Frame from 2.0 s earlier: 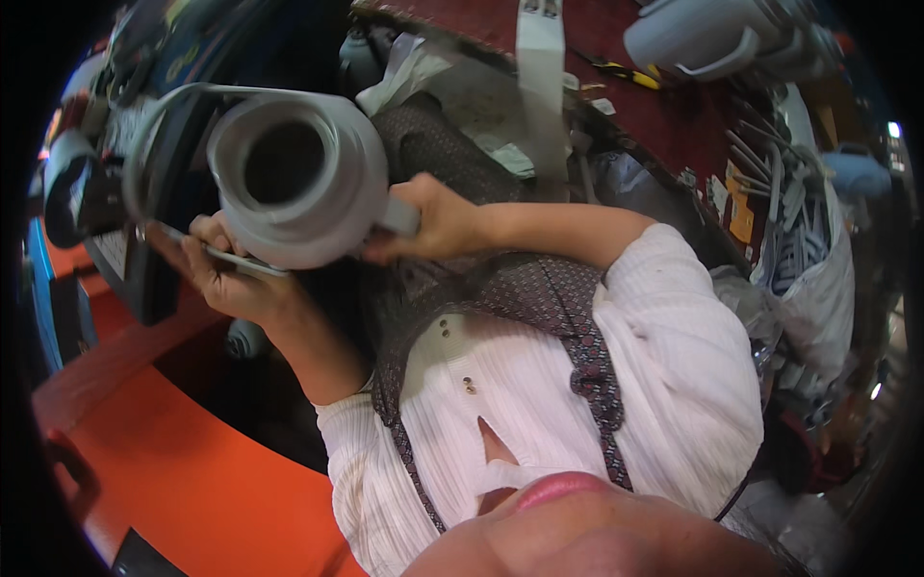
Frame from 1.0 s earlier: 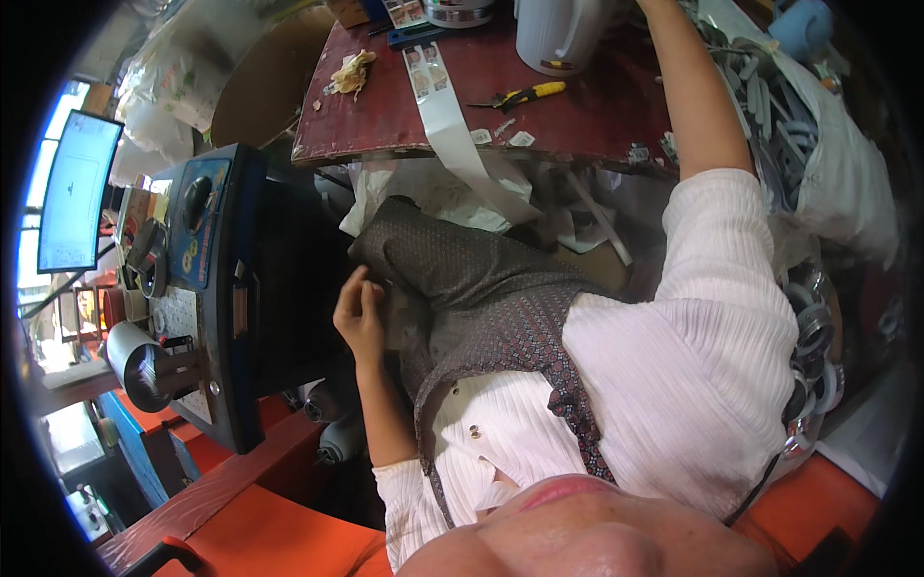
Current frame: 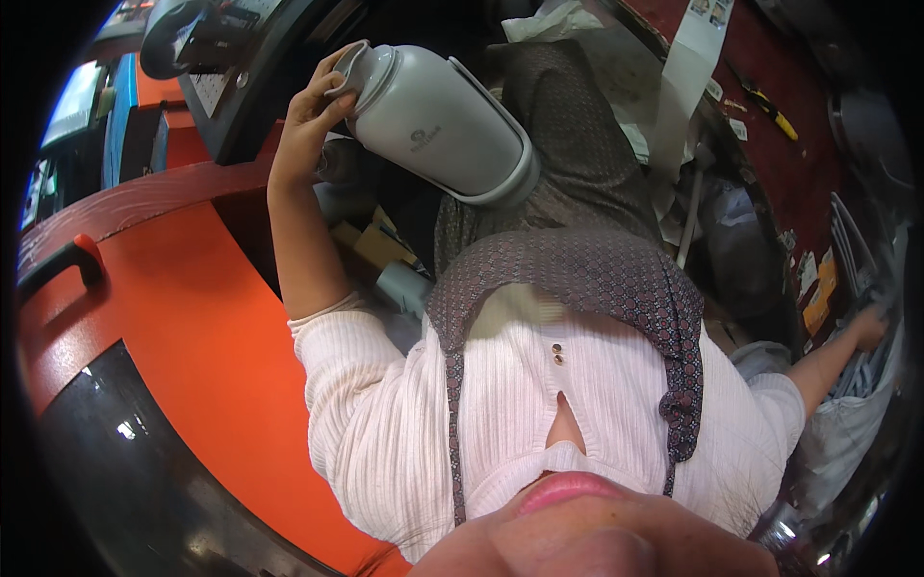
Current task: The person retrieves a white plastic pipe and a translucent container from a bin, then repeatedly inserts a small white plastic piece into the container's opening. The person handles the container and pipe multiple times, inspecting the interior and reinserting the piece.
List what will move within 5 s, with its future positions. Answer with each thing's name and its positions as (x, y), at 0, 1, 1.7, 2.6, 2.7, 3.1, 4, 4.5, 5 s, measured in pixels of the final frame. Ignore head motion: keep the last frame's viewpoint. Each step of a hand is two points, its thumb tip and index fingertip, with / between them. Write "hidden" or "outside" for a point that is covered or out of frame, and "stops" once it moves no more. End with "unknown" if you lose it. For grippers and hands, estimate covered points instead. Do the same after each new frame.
grey plastic jug with logo: (440, 125) (439, 112) (417, 113) (443, 103) (434, 93) (432, 146) (805, 82) hidden hidden
chrome and grey base ring: hidden hidden (803, 243) (584, 50) (596, 45) (603, 141) hidden hidden hidden
left hand: (355, 95)/(366, 80) (386, 60)/(390, 56) (296, 96)/(305, 80) (304, 160)/(323, 135) (273, 171)/(289, 131) (258, 233)/(249, 172) (549, 70)/(555, 73) (537, 118)/(534, 116) (586, 104)/(572, 104)
right hand: (880, 299)/(885, 315) (791, 447)/(785, 467) (792, 284)/(817, 261) (564, 89)/(598, 15) (578, 50)/(599, 6) (561, 62)/(548, 69) (861, 102)/(866, 110) (652, 272)/(655, 276) (656, 276)/(659, 278)

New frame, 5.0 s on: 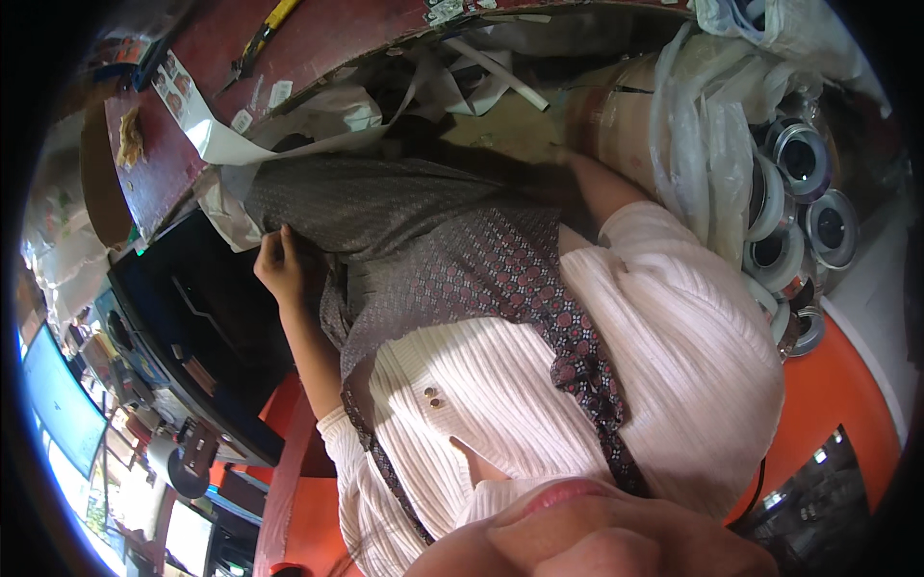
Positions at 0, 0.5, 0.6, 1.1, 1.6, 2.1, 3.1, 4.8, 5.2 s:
grey plastic jug shell: hidden hidden hidden (453, 370) (453, 370) (454, 351) (242, 426) (240, 425) (194, 454)
printed sticker label: hidden hidden hidden hidden hidden hidden (190, 67) (201, 407) hidden
left hand: (286, 225)/(287, 234) (302, 239)/(301, 252) (316, 238)/(313, 250) (395, 332)/(399, 329) (427, 315)/(435, 310) (437, 367)/(422, 375) (209, 457)/(203, 430) (202, 421)/(205, 418) (265, 529)/(225, 523)
right hand: (538, 131)/(545, 125) (559, 126)/(564, 119) (554, 131)/(558, 124) (454, 76)/(455, 65) (373, 75)/(374, 64) (434, 135)/(430, 118) (174, 78)/(176, 67) (180, 394)/(170, 382) (133, 328)/(159, 308)

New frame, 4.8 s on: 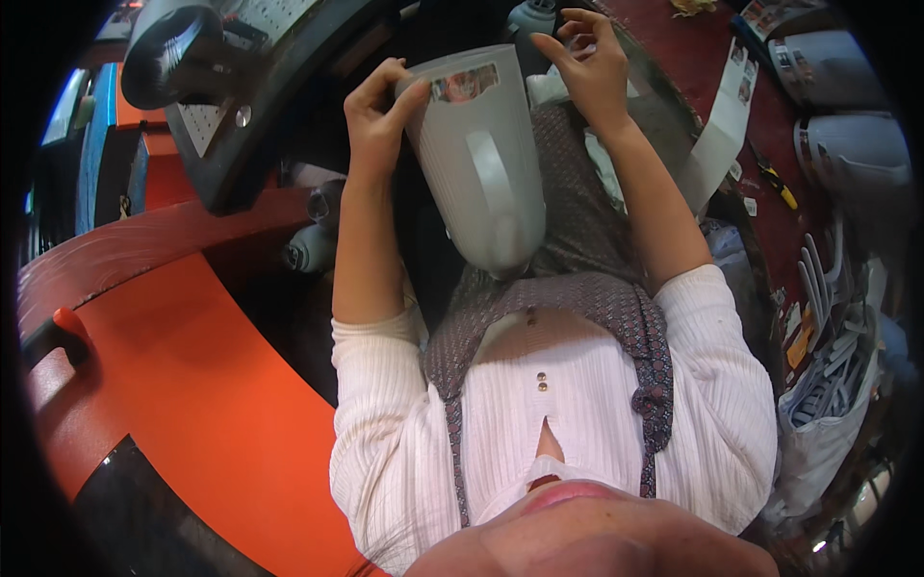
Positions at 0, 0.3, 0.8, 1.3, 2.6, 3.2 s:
grey plastic jug shell: (476, 162) (579, 124) (437, 177) (500, 239) (475, 169) (533, 189)
yellow and black utility knife: (774, 180) (774, 180) (758, 152) (567, 220) (714, 127) (738, 148)
small white plastic stick: hidden (407, 292) (488, 256) (545, 232) (314, 122) (385, 165)
left hand: (433, 84)/(425, 86) (380, 289)/(361, 179) (335, 193)/(303, 183) (519, 277)/(557, 114) (383, 112)/(376, 105) (385, 146)/(406, 140)
right hand: (498, 53)/(513, 38) (633, 27)/(604, 46) (758, 148)/(760, 130) (600, 199)/(559, 182) (709, 152)/(705, 148) (473, 220)/(453, 205)

